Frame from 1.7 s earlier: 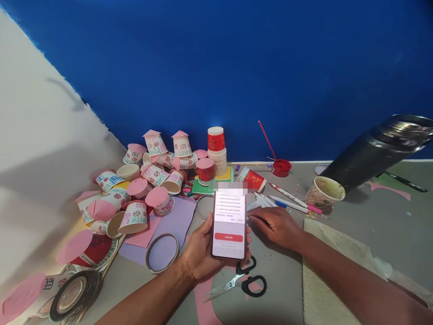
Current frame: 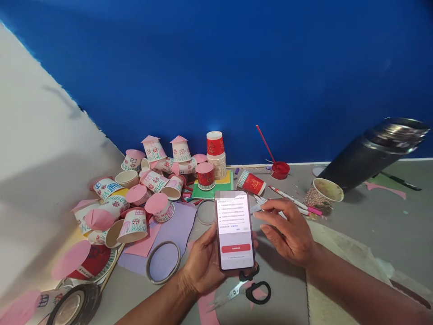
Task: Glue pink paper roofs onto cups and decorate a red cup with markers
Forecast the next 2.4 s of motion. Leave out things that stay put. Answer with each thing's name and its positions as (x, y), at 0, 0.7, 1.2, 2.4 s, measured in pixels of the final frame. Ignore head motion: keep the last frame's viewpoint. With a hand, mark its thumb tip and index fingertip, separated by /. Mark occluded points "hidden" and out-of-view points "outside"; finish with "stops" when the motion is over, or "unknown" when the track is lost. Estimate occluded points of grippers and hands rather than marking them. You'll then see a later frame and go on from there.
right hand: (265, 223)/(253, 216) (263, 227)/(250, 218) (262, 232)/(251, 223) (263, 228)/(254, 217)

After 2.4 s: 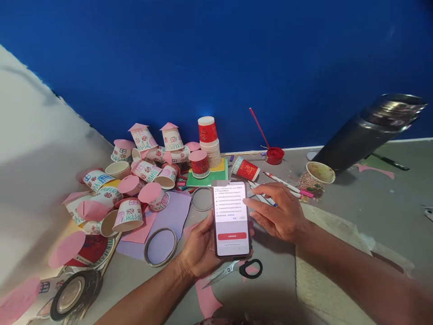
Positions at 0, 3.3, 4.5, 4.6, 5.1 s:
smartphone: (231, 219) (223, 216) (226, 216) stops
right hand: (254, 211)/(246, 201) (258, 188)/(257, 204) (244, 206)/(240, 216) (243, 208)/(240, 214) (242, 209)/(241, 212)

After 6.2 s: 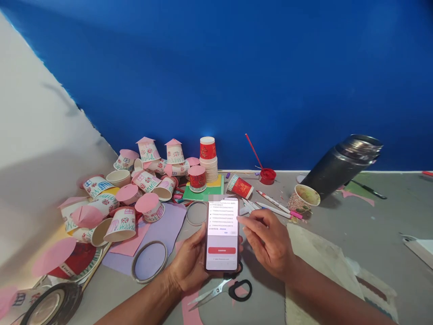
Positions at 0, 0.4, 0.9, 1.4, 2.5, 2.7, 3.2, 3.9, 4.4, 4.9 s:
smartphone: (223, 235) (223, 235) (224, 236) (219, 230) (220, 232) (220, 232) (222, 237) (244, 188) (252, 158) (260, 161)
red decorated paper cup: (240, 187) (240, 187) (240, 187) (240, 187) (240, 187) (240, 187) (240, 187) (240, 187) (240, 187) (236, 178)
left hand: (206, 222)/(233, 228) (207, 222)/(231, 228) (209, 222)/(233, 229) (205, 219)/(230, 224) (205, 219)/(230, 223) (207, 219)/(232, 224) (209, 222)/(235, 229) (201, 216)/(225, 221) (203, 215)/(223, 222) (232, 168)/(227, 165)
right hand: (250, 226)/(237, 219) (246, 227)/(236, 218) (245, 227)/(236, 218) (245, 243)/(238, 235) (245, 239)/(237, 228) (251, 224)/(240, 219) (238, 193)/(237, 212) (253, 152)/(261, 173) (265, 137)/(264, 150) (273, 139)/(272, 154)

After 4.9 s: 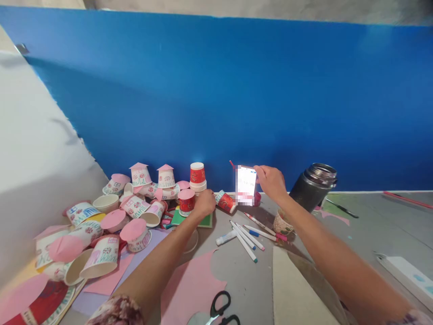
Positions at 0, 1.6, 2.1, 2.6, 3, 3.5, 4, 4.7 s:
smartphone: (246, 186) (222, 186) (224, 186) (224, 190) stops
red decorated paper cup: (226, 202) hidden hidden hidden (194, 252) (205, 264) (206, 263) (181, 251)
right hand: (256, 167)/(256, 179) (225, 176)/(228, 172) (227, 181)/(230, 175) (231, 196)/(233, 200) (222, 266)/(214, 233) (215, 281)/(213, 244) (216, 276)/(215, 248) (243, 229)/(239, 235)

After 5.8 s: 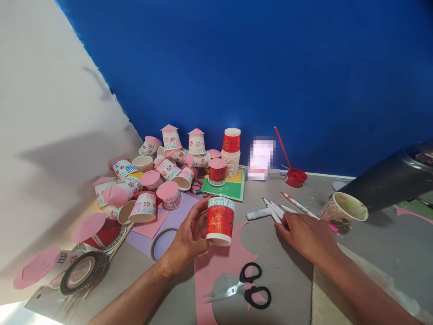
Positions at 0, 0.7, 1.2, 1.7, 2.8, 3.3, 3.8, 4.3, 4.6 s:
red decorated paper cup: (220, 221) (222, 223) (212, 214) (213, 208) (231, 245) (228, 240) (229, 243) (230, 234) (234, 229)
left hand: (219, 243)/(212, 201) (217, 246)/(212, 203) (199, 229)/(216, 213) (196, 207)/(217, 215) (226, 245)/(219, 216) (215, 232)/(212, 208) (225, 249)/(226, 222) (228, 240)/(225, 213) (219, 236)/(222, 212)
right hand: (281, 222)/(288, 230) (282, 220)/(288, 230) (281, 220)/(287, 229) (280, 220)/(287, 229) (277, 219)/(286, 225) (278, 218)/(287, 226) (279, 219)/(286, 223) (283, 210)/(290, 217) (282, 207)/(289, 216)

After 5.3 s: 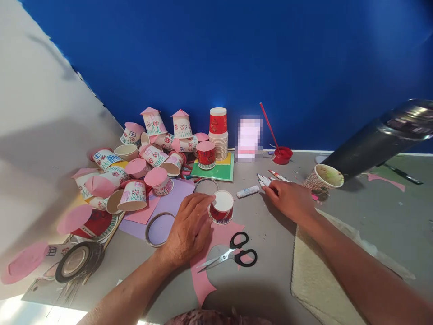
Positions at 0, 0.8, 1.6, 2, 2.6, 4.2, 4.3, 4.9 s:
red decorated paper cup: (221, 207) (224, 208) (267, 200) stops
black-handled scissors: (229, 254) (229, 254) (229, 254) (244, 255) (282, 242) (273, 236) stops
large metal ring: (161, 228) (161, 228) (161, 228) (161, 228) (161, 228) (228, 236) stops
left hand: (207, 218)/(217, 197) (202, 211)/(205, 191) (199, 242)/(210, 242) (191, 267)/(206, 258) (165, 246)/(157, 214) (210, 248)/(218, 218) (210, 248)/(220, 221) (210, 246)/(221, 227)
right hand: (265, 186)/(272, 195) (221, 218)/(221, 192) (254, 231)/(252, 233) (264, 252)/(259, 253) (299, 247)/(298, 247) (280, 240)/(280, 241) unknown

